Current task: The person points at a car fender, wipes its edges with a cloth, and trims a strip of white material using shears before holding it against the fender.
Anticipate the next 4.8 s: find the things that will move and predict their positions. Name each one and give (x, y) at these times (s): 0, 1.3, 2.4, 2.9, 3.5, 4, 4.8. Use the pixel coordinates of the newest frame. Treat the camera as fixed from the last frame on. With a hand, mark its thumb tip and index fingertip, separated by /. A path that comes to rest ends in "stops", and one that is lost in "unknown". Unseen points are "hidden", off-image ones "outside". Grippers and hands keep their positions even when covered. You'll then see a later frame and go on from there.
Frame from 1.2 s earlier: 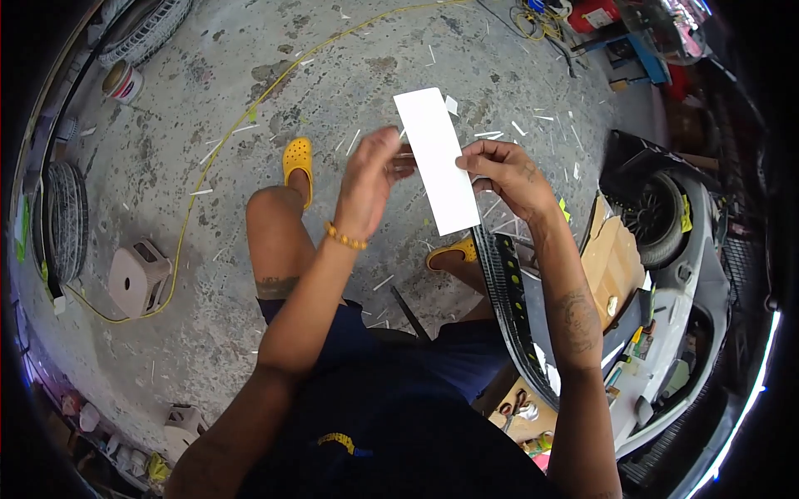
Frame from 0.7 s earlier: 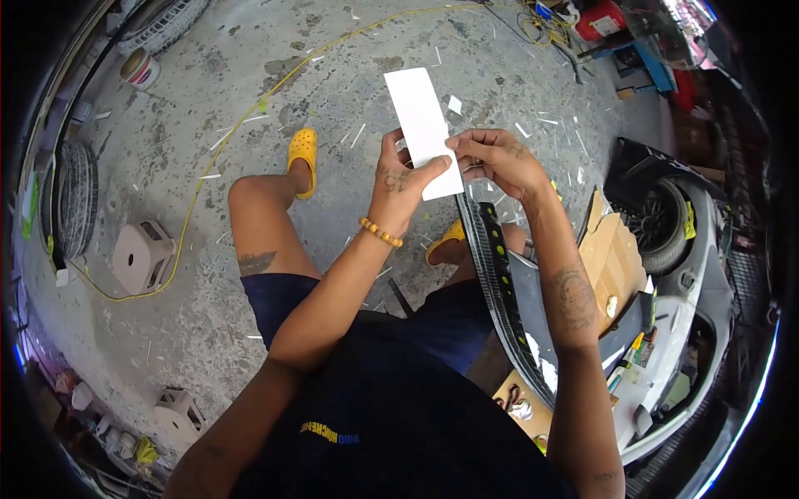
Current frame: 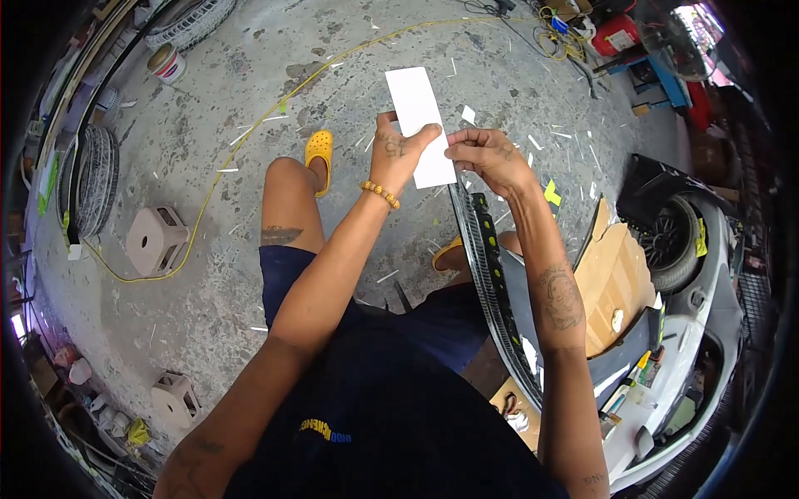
left hand: (437, 127)/(405, 117) (344, 122)/(363, 125) (403, 28)/(421, 65) (453, 25)/(447, 78) (466, 27)/(453, 84) stops
right hand: (449, 152)/(448, 145) (435, 108)/(431, 108) (431, 105)/(433, 106) (433, 110)/(436, 112) (432, 114)/(445, 110) (433, 115)/(446, 109) (440, 116)/(461, 104)

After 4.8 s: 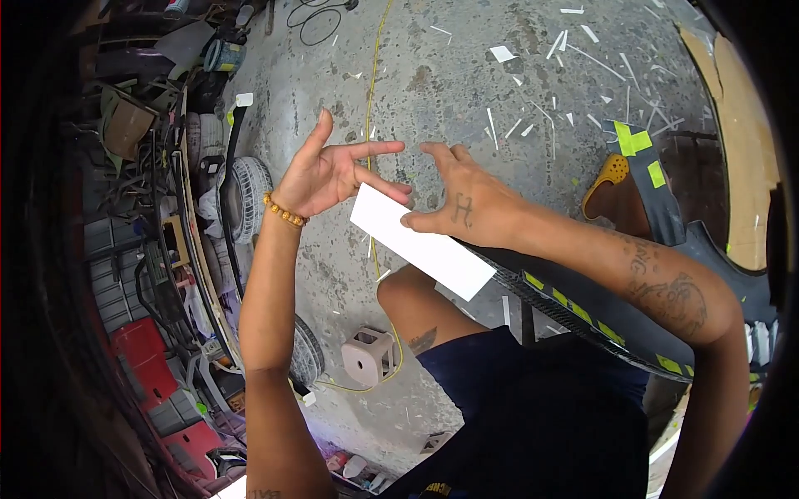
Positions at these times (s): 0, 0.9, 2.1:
white rectangular strip: (421, 242) (417, 243) (412, 262)
left hand: (321, 108)/(406, 146) (307, 227)/(331, 205) (464, 272)/(446, 237)
right hand: (415, 226)/(437, 148) (407, 218)/(440, 174) (474, 264)/(481, 260)

